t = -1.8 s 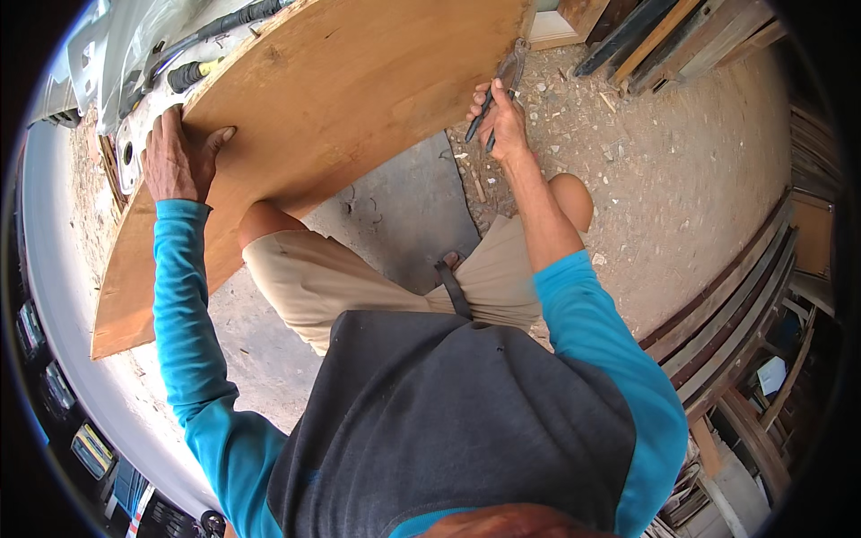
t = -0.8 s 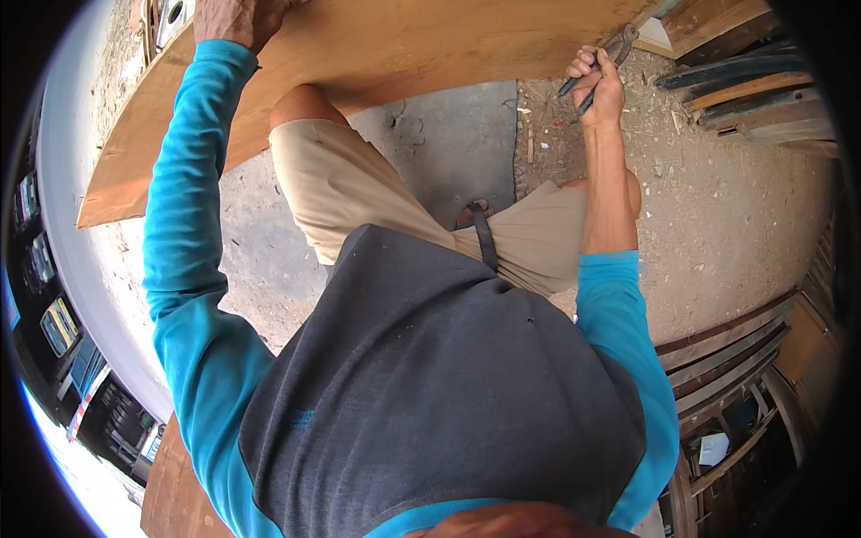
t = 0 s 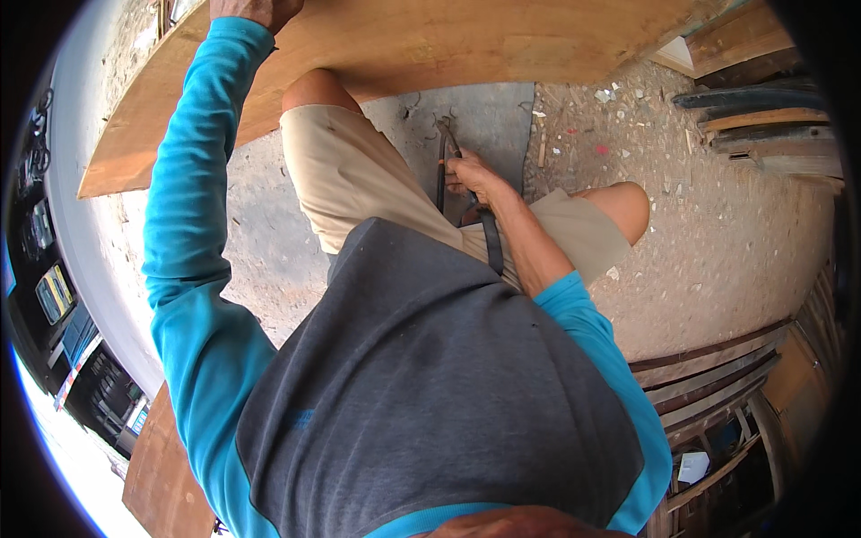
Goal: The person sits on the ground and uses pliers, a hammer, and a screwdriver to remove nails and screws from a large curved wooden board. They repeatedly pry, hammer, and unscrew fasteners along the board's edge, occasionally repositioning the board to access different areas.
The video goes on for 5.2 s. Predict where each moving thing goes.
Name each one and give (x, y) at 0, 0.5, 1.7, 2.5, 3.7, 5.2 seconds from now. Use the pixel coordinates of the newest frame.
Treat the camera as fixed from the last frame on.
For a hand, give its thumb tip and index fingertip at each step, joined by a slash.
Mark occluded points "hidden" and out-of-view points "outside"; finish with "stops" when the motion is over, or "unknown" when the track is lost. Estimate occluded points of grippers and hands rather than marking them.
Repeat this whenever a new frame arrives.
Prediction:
black-handled pincer pliers: (448, 156) (570, 101) (673, 68) (676, 74) (559, 84) (737, 70)
large curved wooden board: (357, 34) (431, 0) outside outside (383, 4) outside
right hand: (445, 163)/(442, 155) (575, 111)/(569, 86) (663, 74)/(662, 73) (680, 83)/(670, 63) (532, 88)/(522, 95) (740, 94)/(738, 62)

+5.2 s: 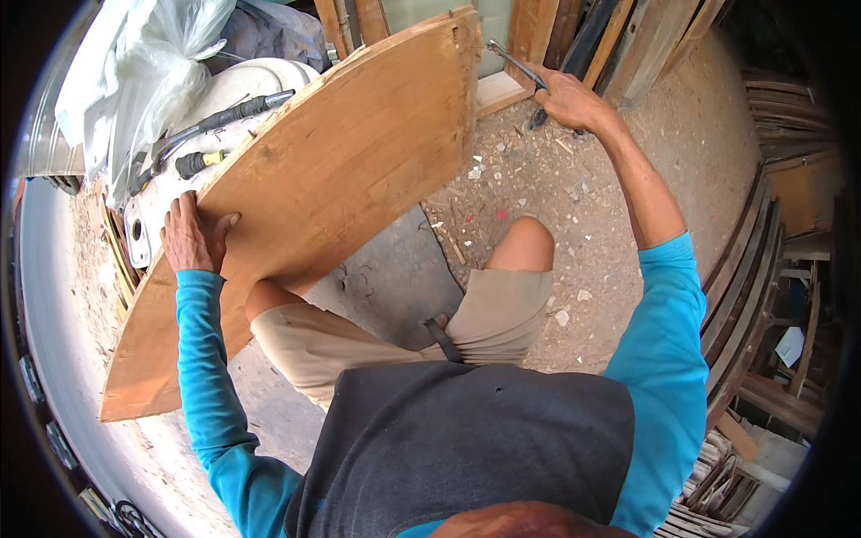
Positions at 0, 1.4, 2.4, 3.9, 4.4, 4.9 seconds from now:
black-handled pincer pliers: (527, 71) (530, 50) (557, 39) (523, 81) (525, 83) (509, 106)
right hand: (541, 87)/(526, 62) (531, 72)/(534, 75) (544, 63)/(546, 67) (536, 89)/(523, 72) (527, 81)/(522, 85) (496, 111)/(499, 121)

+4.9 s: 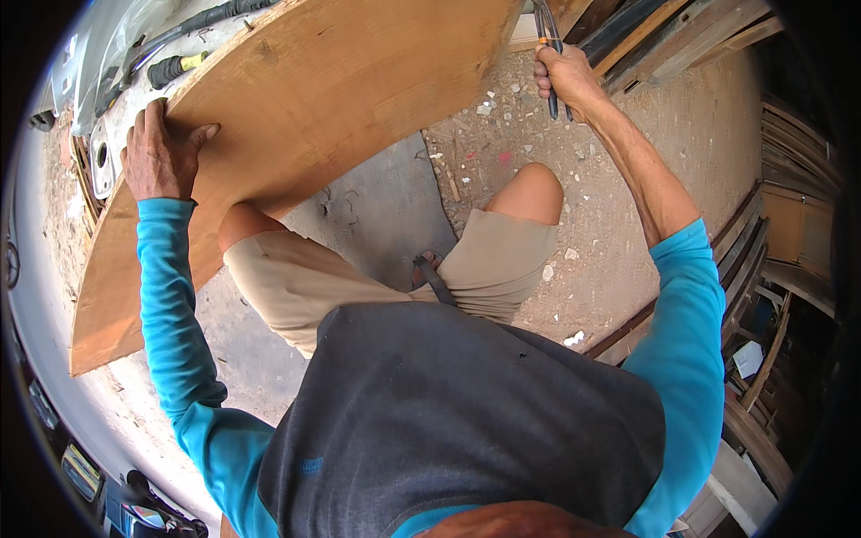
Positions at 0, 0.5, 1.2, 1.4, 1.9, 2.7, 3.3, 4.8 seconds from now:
black-handled pincer pliers: (552, 48) (510, 39) (516, 40) (465, 71) (365, 241) (395, 202) (550, 38) (353, 233)
large curved wooden board: (296, 110) (297, 104) (298, 103) (269, 118) (243, 182) (287, 123) (292, 97) (271, 128)
right hand: (536, 50)/(537, 62) (493, 52)/(490, 53) (503, 39)/(497, 51) (452, 65)/(441, 76) (368, 249)/(361, 250) (394, 214)/(384, 203) (564, 59)/(542, 33) (352, 240)/(358, 248)

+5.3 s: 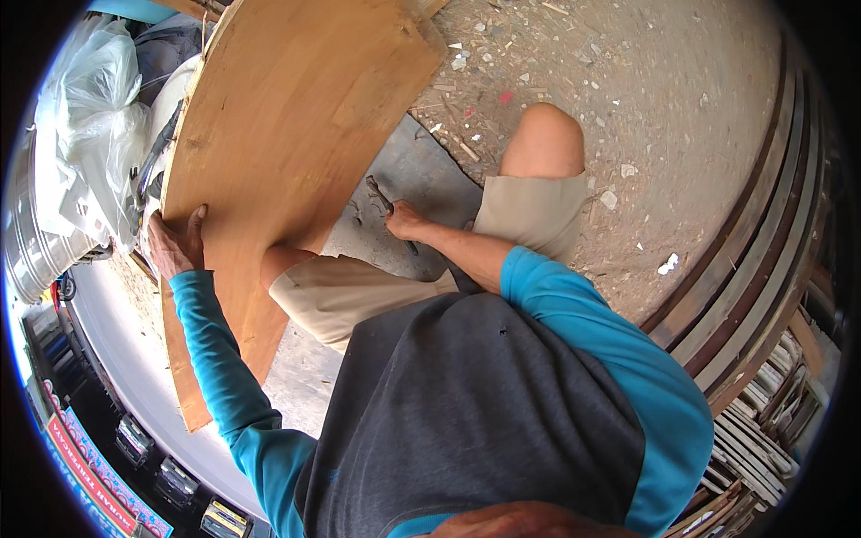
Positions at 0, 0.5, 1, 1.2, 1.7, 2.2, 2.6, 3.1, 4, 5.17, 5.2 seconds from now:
black-handled pincer pliers: (385, 204) (456, 81) (453, 81) (448, 78) (459, 87) (442, 116) (398, 178) (135, 122) (184, 107) (382, 230) (381, 230)
large curved wooden board: (262, 168) (263, 171) (262, 177) (259, 174) (261, 175) (266, 175) (261, 190) (273, 184) (269, 211) (274, 192) (274, 192)
left hand: (202, 207)/(160, 212) (198, 213)/(157, 217) (197, 217)/(160, 223) (199, 217)/(159, 222) (201, 217)/(160, 221) (202, 210)/(165, 217) (208, 206)/(171, 210) (209, 195)/(174, 195) (207, 195)/(175, 200) (164, 147)/(167, 131) (163, 146)/(167, 129)
right hand: (385, 216)/(391, 217) (440, 91)/(447, 94) (444, 87)/(449, 91) (444, 92)/(449, 95) (446, 94)/(456, 101) (429, 129)/(435, 135) (398, 193)/(402, 180) (171, 121)/(133, 79) (211, 97)/(199, 77) (382, 229)/(378, 206) (382, 230)/(378, 207)

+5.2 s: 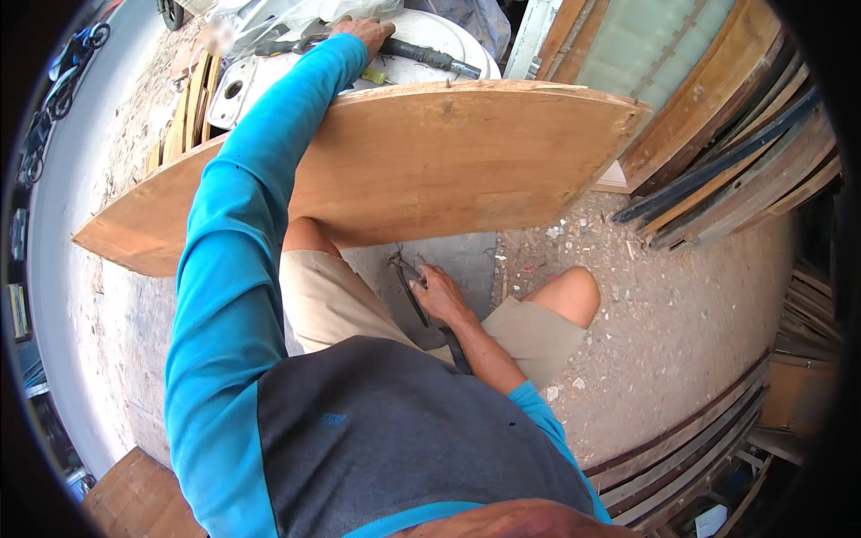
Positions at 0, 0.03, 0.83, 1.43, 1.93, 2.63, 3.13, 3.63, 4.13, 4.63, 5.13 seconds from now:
claw hammer with black grip: (383, 46) (383, 45) (515, 128) (604, 58) (648, 32) (559, 71) (575, 68) (583, 52) (711, 119) (703, 117) (716, 100)
large curved wooden board: (370, 168) (370, 168) (370, 168) (351, 176) (351, 176) (351, 177) (351, 173) (349, 171) (387, 178) stops
left hand: (368, 39)/(383, 34) (369, 37)/(384, 32) (484, 92)/(516, 88) (415, 116)/(384, 88) (415, 112)/(386, 84) (413, 112)/(381, 86) (413, 112)/(379, 85) (411, 112)/(378, 85) (409, 117)/(377, 83) (404, 115)/(372, 84) (403, 115)/(370, 84)
right hand: (413, 282)/(423, 263) (412, 282)/(422, 264) (468, 120)/(492, 65) (557, 28)/(572, 38) outside (557, 86)/(570, 58) (574, 84)/(590, 60) (576, 73)/(584, 38) (699, 117)/(710, 97) (706, 114)/(713, 97) (716, 108)/(722, 93)

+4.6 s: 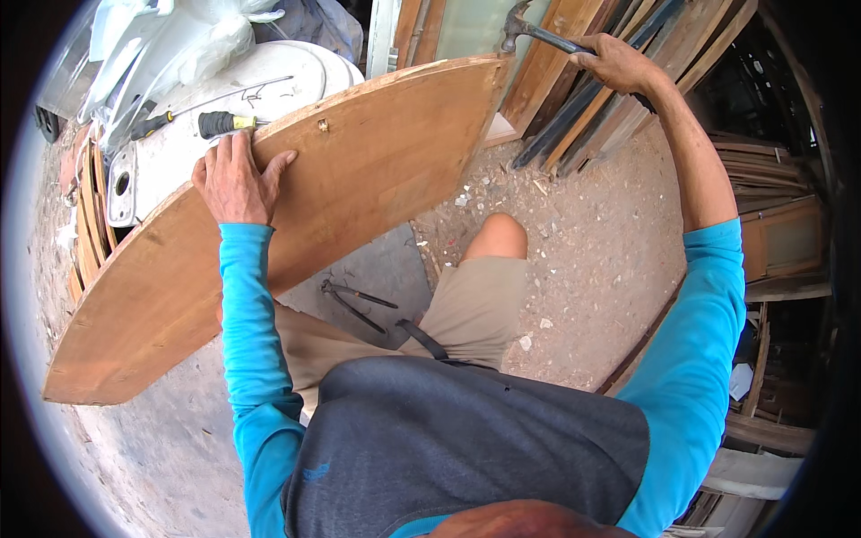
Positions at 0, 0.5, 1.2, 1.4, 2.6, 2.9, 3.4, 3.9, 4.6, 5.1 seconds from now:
claw hammer with black grip: (572, 50) (580, 31) (581, 62) (570, 45) (187, 78) (181, 69) (171, 87) (145, 120) (163, 133) (47, 247)
large curved wooden board: (289, 218) (288, 218) (293, 216) (273, 218) (178, 284) (176, 283) (178, 285) (178, 286) (175, 295) (164, 311)
left hand: (288, 153)/(249, 134) (287, 153)/(248, 134) (295, 151)/(255, 132) (283, 154)/(243, 136) (170, 244)/(123, 228) stops
right hand: (574, 47)/(577, 29) (582, 39)/(585, 23) (582, 57)/(583, 36) (579, 61)/(583, 48) (154, 110)/(169, 75) (149, 89)/(170, 51) (148, 122)/(169, 82) (137, 148)/(153, 106) (152, 159)/(173, 114) (43, 273)/(38, 239)

